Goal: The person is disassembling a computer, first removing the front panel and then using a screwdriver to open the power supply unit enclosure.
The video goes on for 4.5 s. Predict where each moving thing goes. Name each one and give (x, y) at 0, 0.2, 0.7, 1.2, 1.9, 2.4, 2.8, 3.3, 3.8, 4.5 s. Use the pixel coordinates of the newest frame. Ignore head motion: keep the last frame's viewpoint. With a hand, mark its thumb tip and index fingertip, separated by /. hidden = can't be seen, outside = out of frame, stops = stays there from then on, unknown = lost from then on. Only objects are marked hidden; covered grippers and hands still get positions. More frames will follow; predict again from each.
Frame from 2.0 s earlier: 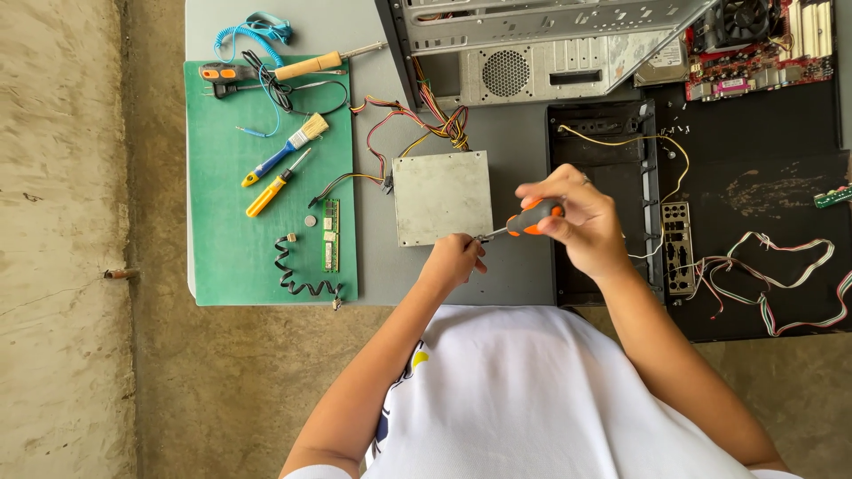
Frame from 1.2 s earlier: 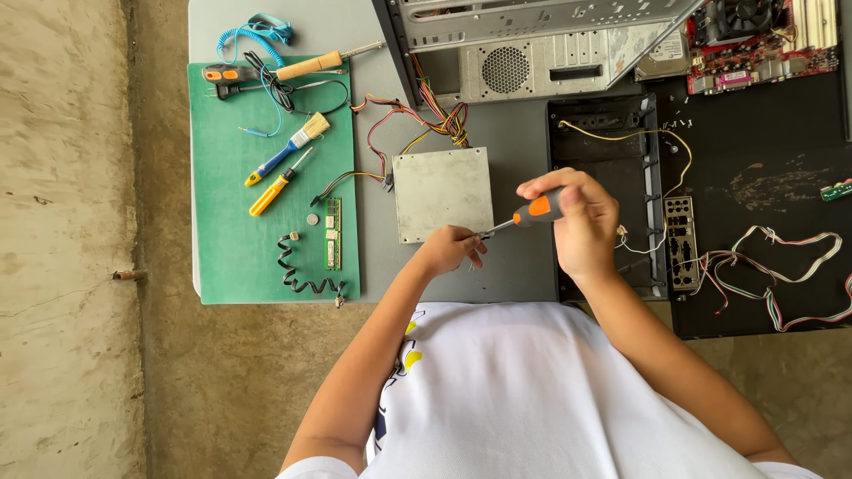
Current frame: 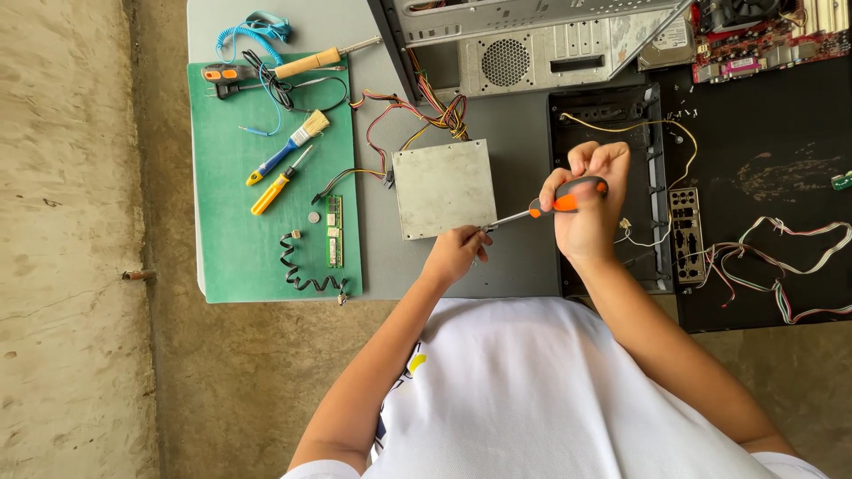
orange and gray screwdriver: (559, 201) (548, 193) (539, 190) (549, 189) (571, 188) (569, 178) (567, 184) (565, 185) (572, 180) (580, 178)
right hand: (601, 172)/(598, 165) (569, 170)/(566, 171) (552, 175)/(570, 166) (583, 163)/(569, 168) (605, 162)/(598, 164) (622, 143)/(586, 133) (595, 146)/(608, 152) (597, 148)/(606, 156) (605, 136)/(611, 149) (625, 140)/(619, 144)

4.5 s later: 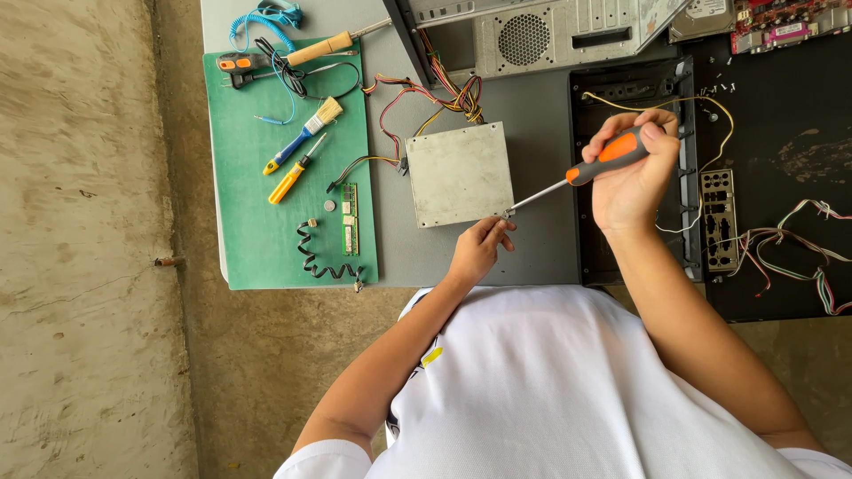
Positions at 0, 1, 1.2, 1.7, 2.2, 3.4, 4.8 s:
orange and gray screwdriver: (599, 161) (607, 177) (600, 167) (601, 162) (610, 168) outside outside
left hand: (501, 223)/(513, 228) (502, 223)/(514, 233) (501, 223)/(515, 233) (499, 223)/(514, 232) (498, 222)/(512, 230) (480, 215)/(491, 229) (474, 217)/(486, 232)
right hand: (648, 119)/(642, 123) (660, 135)/(666, 133) (655, 123)/(659, 138) (655, 115)/(658, 128) (674, 123)/(662, 130) outside outside

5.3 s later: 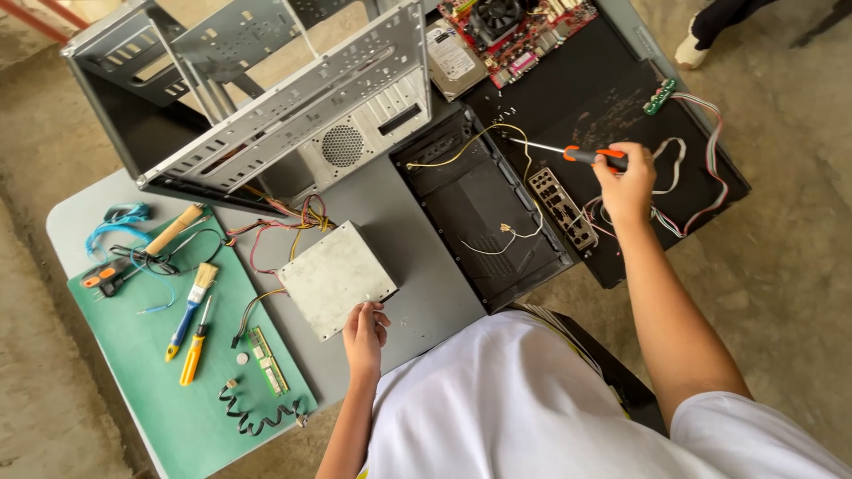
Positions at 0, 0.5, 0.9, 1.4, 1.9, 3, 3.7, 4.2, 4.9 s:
orange and gray screwdriver: (586, 156) (585, 177) (584, 172) (591, 163) (535, 180) (388, 228) (388, 231) (378, 231) (373, 233)
gray power supply unit with cables: (337, 281) (337, 281) (337, 281) (337, 281) (335, 278) (362, 304) stops
left hand: (367, 305)/(382, 307) (367, 306)/(381, 308) (366, 304)/(381, 306) (366, 304)/(381, 306) (319, 285)/(335, 292) (365, 268)/(371, 283) (366, 262)/(378, 274) stops
right hand: (602, 158)/(618, 146) (602, 165)/(600, 194) (596, 166)/(594, 187) (594, 165)/(604, 173) (552, 169)/(557, 162) (381, 227)/(390, 215) (377, 230)/(388, 217) (367, 232)/(380, 218) (359, 233)/(375, 218)

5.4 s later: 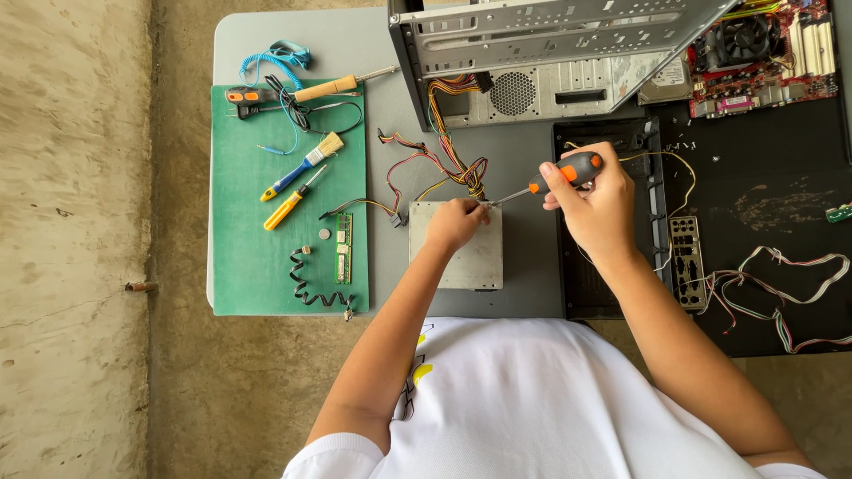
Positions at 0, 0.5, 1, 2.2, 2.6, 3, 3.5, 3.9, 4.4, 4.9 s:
orange and gray screwdriver: (559, 177) (538, 176) (557, 162) (564, 162) (542, 148) (546, 146) (536, 150) (541, 154) (543, 149) (555, 124)
right hand: (550, 164)/(565, 162) (530, 187)/(531, 165) (596, 143)/(562, 130) (610, 120)/(573, 132) (559, 107)/(543, 114) (583, 94)/(586, 110) (547, 94)/(563, 110) (563, 117)/(550, 113) (566, 101)/(553, 111) (582, 76)/(566, 83)

